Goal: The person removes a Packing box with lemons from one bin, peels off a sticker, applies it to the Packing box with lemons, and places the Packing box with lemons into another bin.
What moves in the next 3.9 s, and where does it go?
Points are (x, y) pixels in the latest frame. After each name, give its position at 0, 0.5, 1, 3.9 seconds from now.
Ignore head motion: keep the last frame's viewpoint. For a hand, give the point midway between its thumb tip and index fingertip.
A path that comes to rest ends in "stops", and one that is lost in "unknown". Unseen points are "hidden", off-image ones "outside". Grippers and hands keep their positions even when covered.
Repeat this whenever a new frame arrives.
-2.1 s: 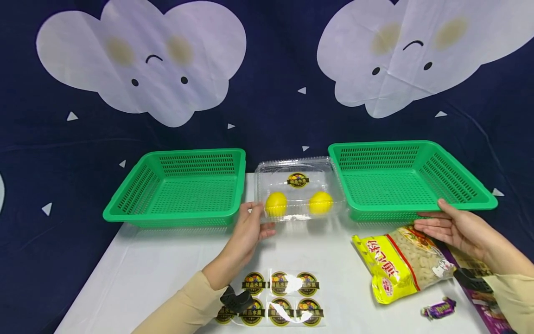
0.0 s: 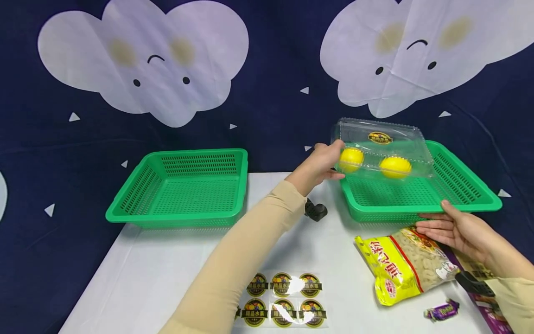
clear plastic box with two lemons: (382, 151) (393, 161) (400, 171) hidden
left hand: (333, 146) (346, 151) (360, 157) unknown

